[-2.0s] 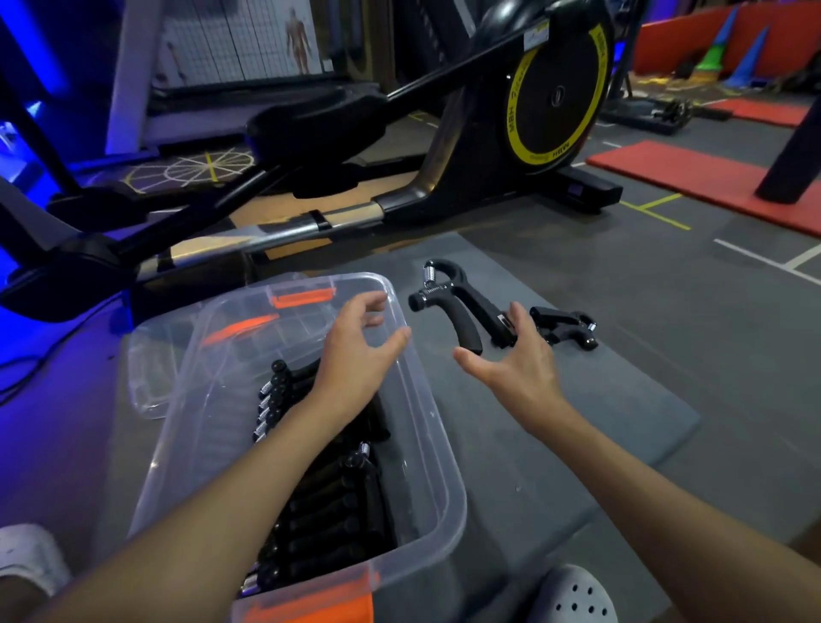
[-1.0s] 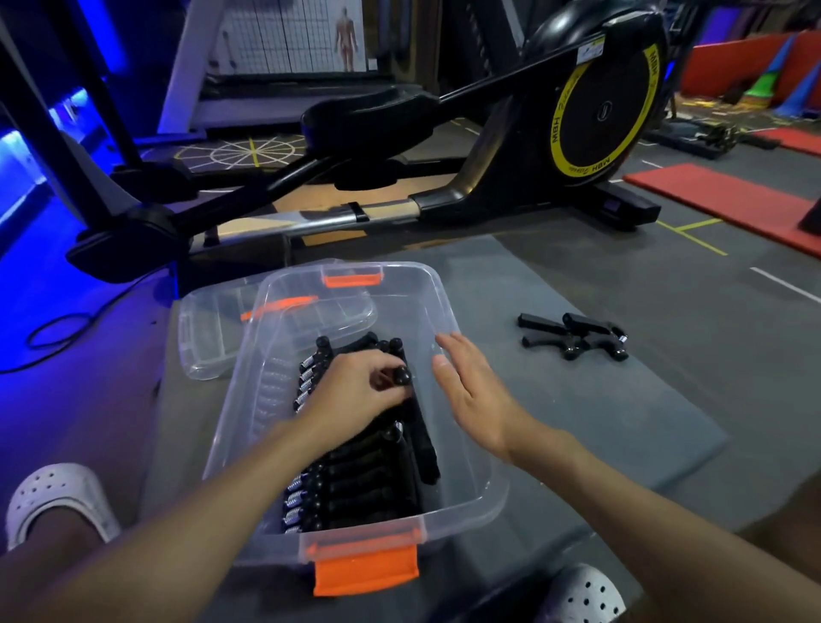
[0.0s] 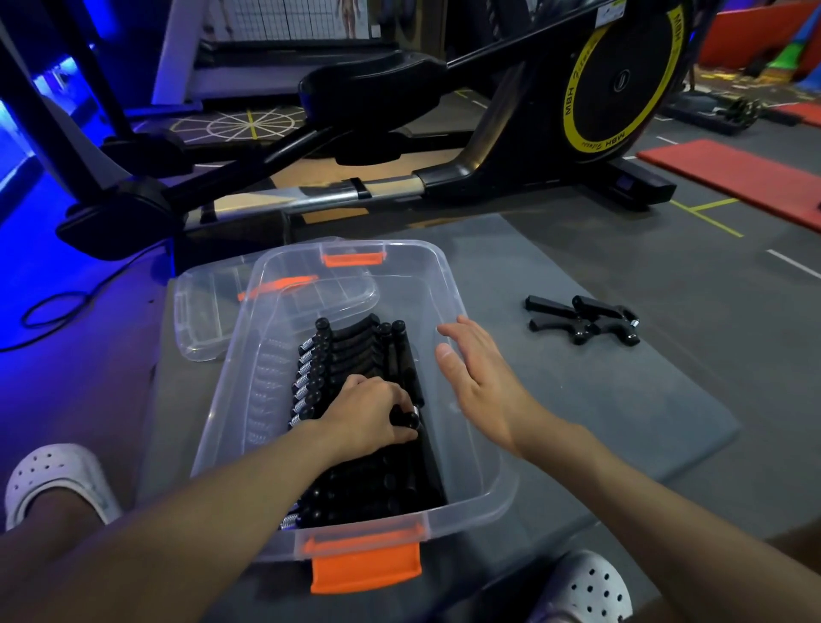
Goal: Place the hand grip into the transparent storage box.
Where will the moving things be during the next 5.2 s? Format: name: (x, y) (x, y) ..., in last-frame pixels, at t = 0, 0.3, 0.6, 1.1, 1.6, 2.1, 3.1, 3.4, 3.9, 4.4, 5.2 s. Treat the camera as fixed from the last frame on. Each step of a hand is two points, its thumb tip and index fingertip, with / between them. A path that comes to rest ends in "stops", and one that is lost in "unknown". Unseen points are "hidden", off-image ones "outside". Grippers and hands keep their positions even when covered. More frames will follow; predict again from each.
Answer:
black hand grip: (607, 316) (607, 316) (607, 316) (607, 316) (612, 314) (602, 311) (547, 361) (556, 371) (553, 338) (444, 265) (362, 353)
black hand grip: (559, 319) (559, 319) (559, 319) (559, 319) (559, 319) (553, 312) (515, 385) stops
left hand: (419, 428)/(412, 404) (417, 427)/(410, 407) (434, 369)/(432, 350) (535, 278)/(520, 284) (539, 294)/(521, 298) (539, 296)/(520, 303) (534, 295)/(512, 313) (531, 293)/(511, 313) (517, 285)/(507, 307) (340, 272)/(342, 279) (290, 317)/(295, 315)
right hand: (441, 348)/(438, 330) (439, 347)/(437, 328) (464, 324)/(452, 313) (565, 304)/(584, 300) (553, 305)/(584, 289) (530, 326)/(549, 314) (532, 379)/(546, 340) (550, 392)/(593, 356) (547, 367)/(586, 320) (442, 312)/(479, 215) (357, 390)/(359, 305)

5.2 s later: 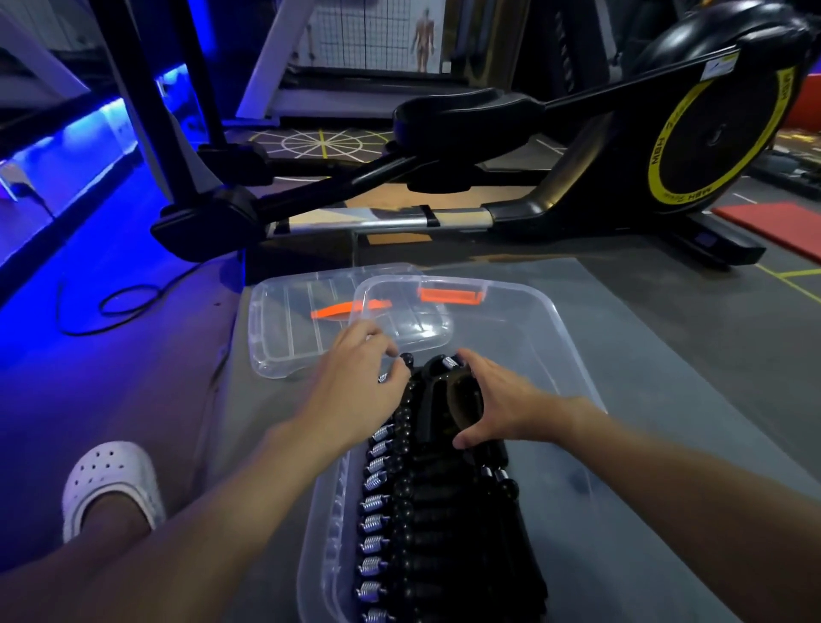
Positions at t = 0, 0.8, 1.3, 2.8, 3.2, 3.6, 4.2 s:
black hand grip: (622, 464) (622, 464) (608, 459) (606, 448) (675, 338) (486, 428) (458, 492)
left hand: (399, 356)/(399, 353) (541, 369)/(535, 355) (639, 450)/(597, 374) (467, 375)/(455, 356) (413, 366)/(423, 370) (399, 369)/(411, 377) (394, 364)/(407, 378)
right hand: (452, 443)/(456, 347) (594, 346)/(596, 333) (590, 486)/(624, 452) (566, 486)/(623, 457) (626, 375)/(662, 372) (500, 532)/(507, 405) (481, 591)/(464, 460)

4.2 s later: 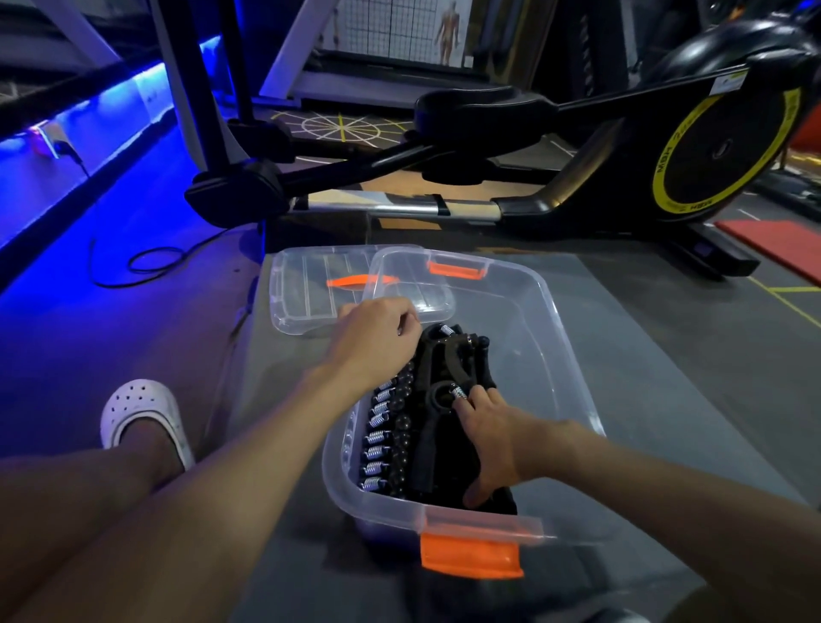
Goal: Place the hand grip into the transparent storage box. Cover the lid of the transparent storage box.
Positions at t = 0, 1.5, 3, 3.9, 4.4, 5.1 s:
black hand grip: (450, 428) (434, 415) hidden hidden hidden hidden
transparent storage box with orange latches: (464, 401) (464, 401) (464, 401) (464, 401) (464, 420) (453, 399)
transparent lid with orange handle: (361, 285) (359, 283) (367, 293) (444, 363) (447, 367) (443, 344)
left hand: (406, 313)/(416, 327) (318, 330)/(314, 316) (488, 379)/(461, 365) (492, 439)/(482, 383) (488, 448)/(473, 387) (550, 399)/(507, 361)
right hand: (463, 501)/(457, 404) (318, 290)/(333, 264) (515, 237)/(503, 269) (546, 328)/(548, 308) (552, 323)/(564, 320) (569, 319)/(599, 309)

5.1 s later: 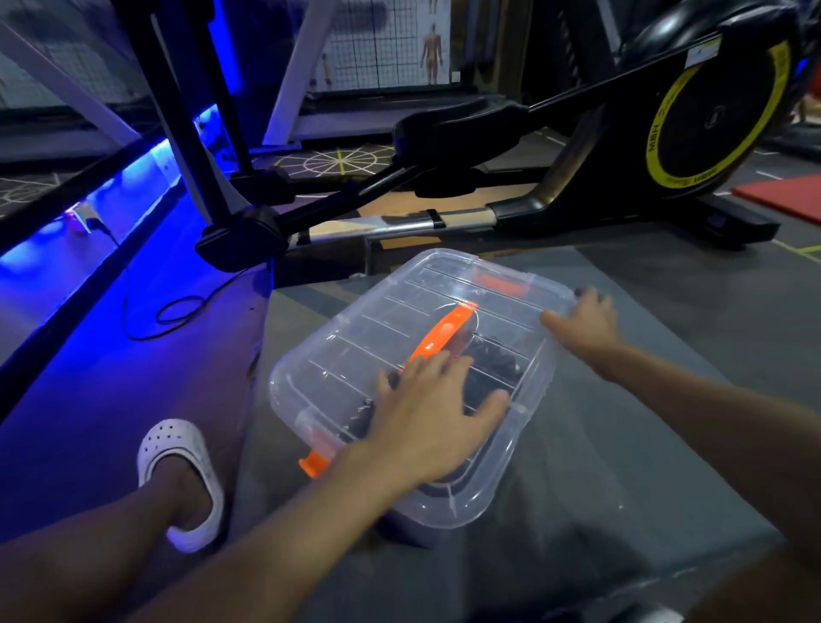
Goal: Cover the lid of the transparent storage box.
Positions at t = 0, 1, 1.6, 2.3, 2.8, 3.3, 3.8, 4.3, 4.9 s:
transparent storage box with orange latches: (426, 405) (428, 391) (427, 372) (430, 365) stops
transparent lid with orange handle: (434, 353) (422, 329) (413, 341) (413, 338) (436, 333) (440, 333) (441, 332) (452, 316) (452, 316)
left hand: (504, 393)/(473, 362) (414, 427)/(445, 355) (502, 360)/(481, 320) (483, 352)/(475, 319) (298, 338)/(273, 328) (300, 343)/(288, 364) (292, 345)/(290, 359) (355, 317)/(327, 304) (373, 294)/(355, 267)
right hand: (543, 313)/(575, 299) (560, 351)/(591, 351) (545, 326)/(571, 318) (548, 318)/(550, 327) (378, 352)/(375, 320) (381, 351)/(377, 320) (383, 346)/(382, 321) (491, 320)/(510, 296) (510, 306)/(524, 286)

